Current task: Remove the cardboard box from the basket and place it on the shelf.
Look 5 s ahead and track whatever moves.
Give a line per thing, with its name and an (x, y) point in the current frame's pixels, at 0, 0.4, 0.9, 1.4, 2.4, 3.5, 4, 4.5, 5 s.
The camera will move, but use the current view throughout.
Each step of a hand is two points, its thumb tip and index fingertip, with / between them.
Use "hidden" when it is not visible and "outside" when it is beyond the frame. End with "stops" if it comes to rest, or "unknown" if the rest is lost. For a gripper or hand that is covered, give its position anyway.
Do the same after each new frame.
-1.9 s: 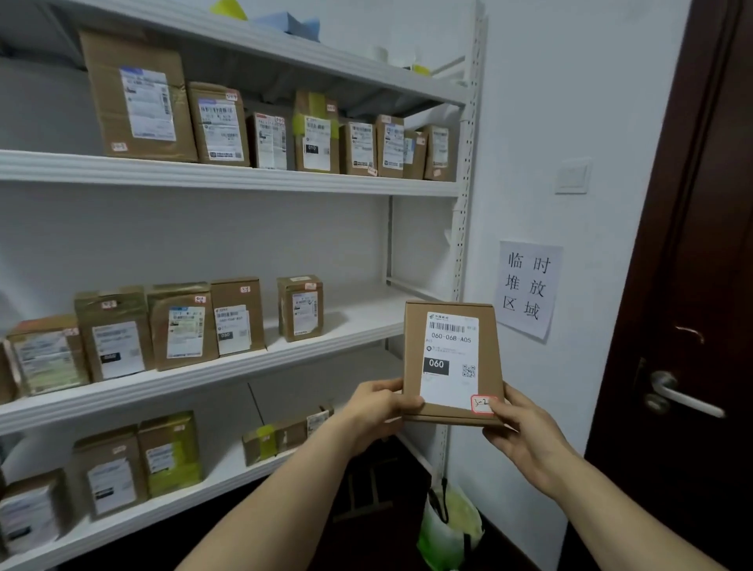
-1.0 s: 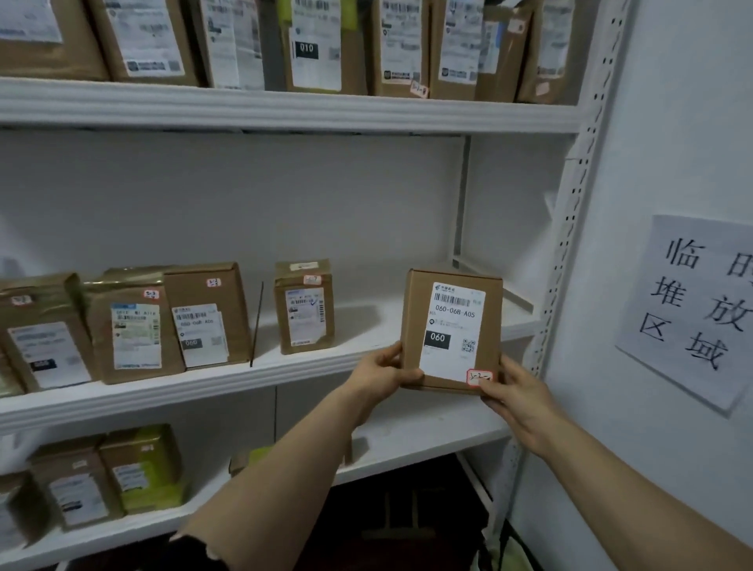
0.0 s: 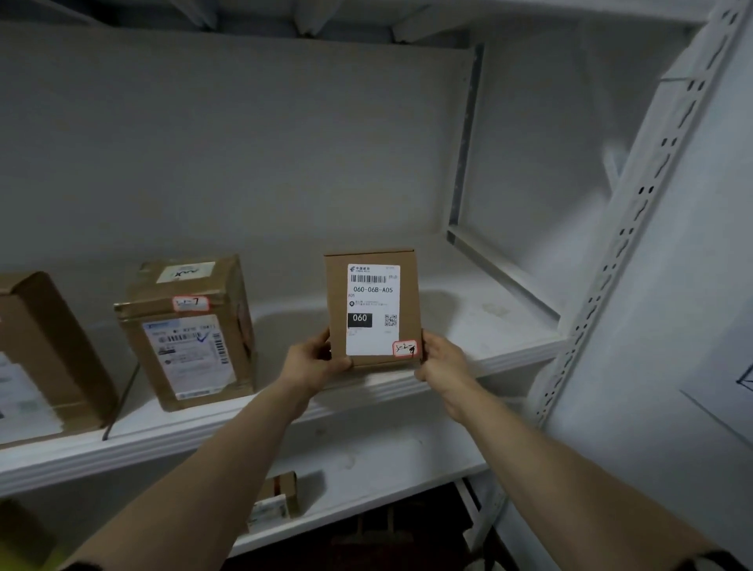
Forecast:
brown cardboard box with 060 label: (374, 310) (380, 310) (368, 306) (366, 307) (351, 276) (351, 276) (351, 276) hidden hidden
taped cardboard box with blue check mark (3-1-7): (191, 333) (191, 333) (191, 333) (191, 333) (194, 348) (259, 108) outside outside outside
left hand: (347, 368)/(335, 332) (353, 367)/(341, 336) (338, 351)/(333, 348) (330, 379)/(325, 367) (152, 328)/(163, 293) (163, 45)/(207, 33) unknown
right hand: (423, 379)/(401, 335) (413, 367)/(406, 339) (390, 336)/(392, 343) (403, 372)/(393, 355) (193, 365)/(213, 254) (268, 41)/outside outside outside outside

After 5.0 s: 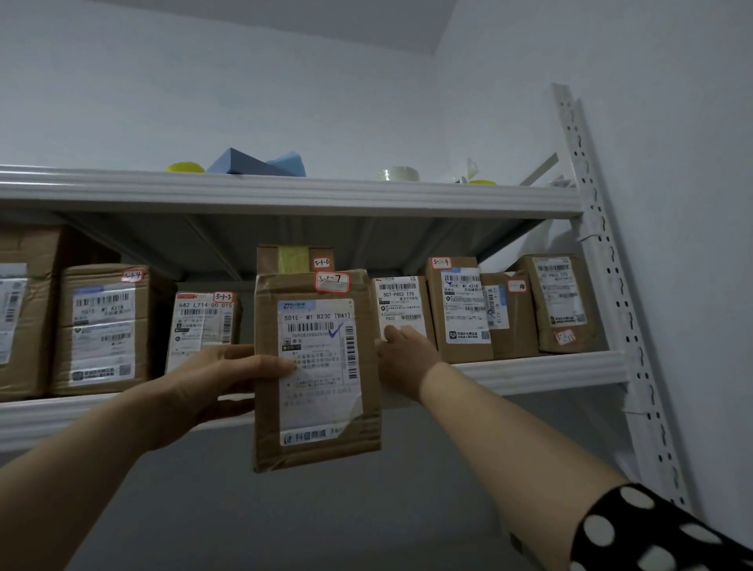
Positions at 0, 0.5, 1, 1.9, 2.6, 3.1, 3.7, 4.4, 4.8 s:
taped cardboard box with blue check mark (3-1-7): (316, 370) (332, 359) (394, 311) (430, 297) (360, 307) (350, 308) (347, 308) (340, 311) (345, 315)
cardboard box with yellow-green tape and 010 label: (295, 260) (295, 260) (291, 306) (293, 308) (268, 308) (261, 310) stops
left hand: (299, 391)/(299, 368) (318, 369)/(306, 362) (337, 305)/(343, 322) (351, 333)/(269, 275) (312, 332)/(265, 268) (314, 325)/(265, 268) (304, 315)/(268, 274) (292, 316)/(254, 276) (288, 322)/(244, 281)
right hand: (382, 360)/(376, 352) (394, 355)/(383, 348) (407, 328)/(404, 301) (446, 317)/(442, 293) (370, 321)/(385, 287) (366, 311)/(370, 275) (362, 311)/(363, 281) (305, 358)/(354, 292) (330, 354)/(344, 331)

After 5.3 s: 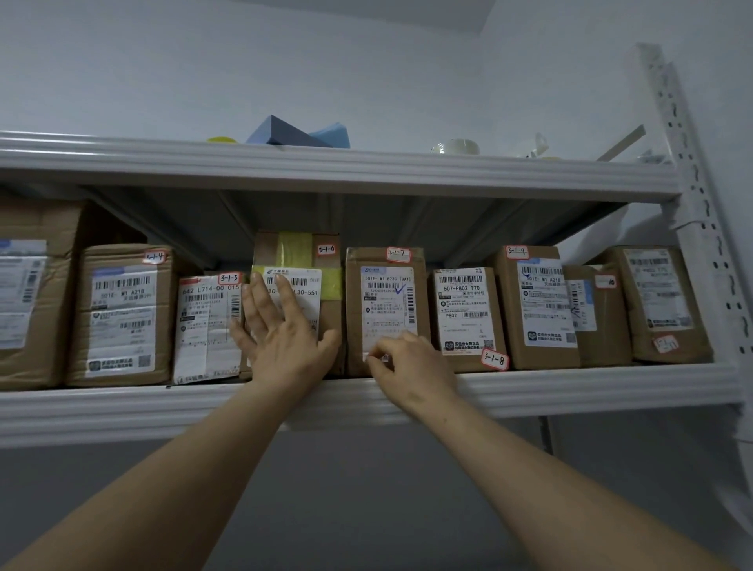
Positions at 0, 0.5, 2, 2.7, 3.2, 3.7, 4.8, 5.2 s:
left hand: (329, 326)/(274, 271) (284, 333)/(277, 293) (254, 365)/(271, 355) outside unknown
right hand: (367, 352)/(368, 354) (336, 366)/(330, 362) (307, 420)/(321, 382) outside unknown

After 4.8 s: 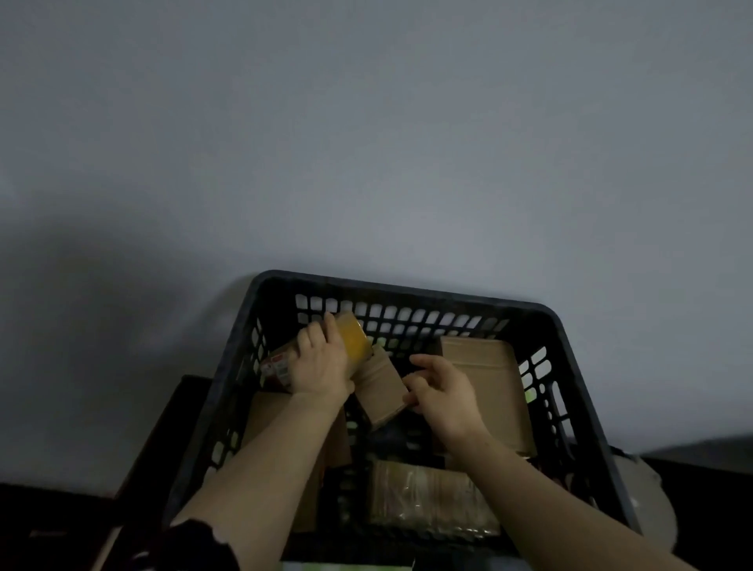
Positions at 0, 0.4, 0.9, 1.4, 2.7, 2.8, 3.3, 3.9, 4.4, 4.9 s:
small cardboard box with orange-yellow tape (3-2-9): (324, 350) (385, 361) hidden hidden hidden hidden hidden hidden hidden hidden
left hand: (355, 381)/(325, 307) (374, 304)/(337, 315) outside unknown
right hand: (411, 378)/(410, 357) (402, 430)/(449, 315) outside unknown

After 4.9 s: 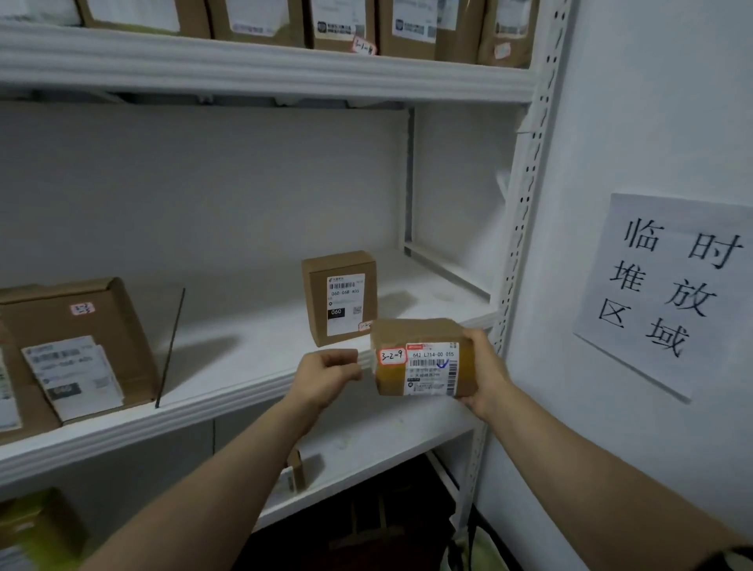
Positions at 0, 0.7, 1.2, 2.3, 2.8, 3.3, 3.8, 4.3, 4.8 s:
brown cardboard box with 060 label: (340, 298) (340, 298) (339, 294) (316, 298) (316, 298) hidden hidden hidden hidden
small cardboard box with orange-yellow tape (3-2-9): (422, 358) (427, 311) (410, 303) (417, 305) stops
left hand: (358, 374)/(360, 357) (334, 343)/(295, 317) (336, 335)/(321, 310) (311, 364)/(272, 345) (464, 431)/(460, 400) unknown
right hand: (455, 329)/(442, 346) (463, 281)/(457, 301) (407, 295)/(421, 288) (423, 322)/(435, 311) (559, 479)/(567, 458) unknown

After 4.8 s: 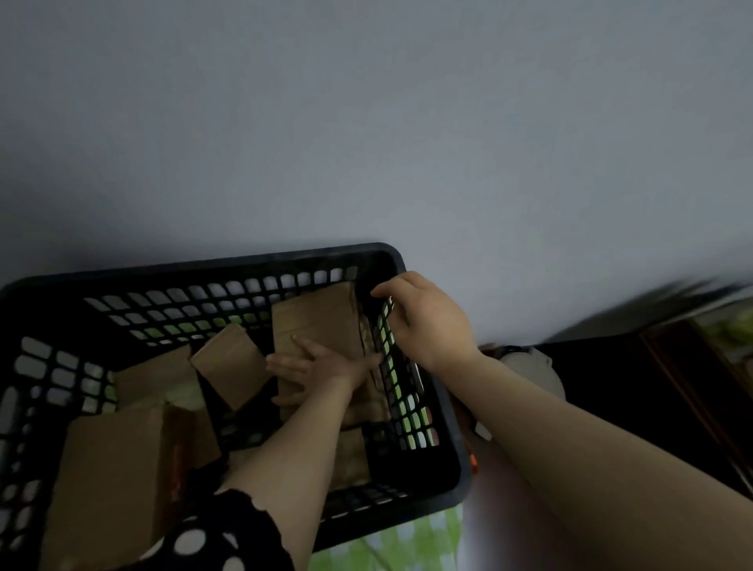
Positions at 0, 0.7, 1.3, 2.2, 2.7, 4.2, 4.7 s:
large creased cardboard box (3-2-8): (326, 351) (247, 454) hidden hidden hidden hidden hidden
left hand: (383, 353)/(291, 337) (145, 506)/(230, 460) unknown
right hand: (398, 310)/(373, 290) (322, 398)/(306, 383) unknown

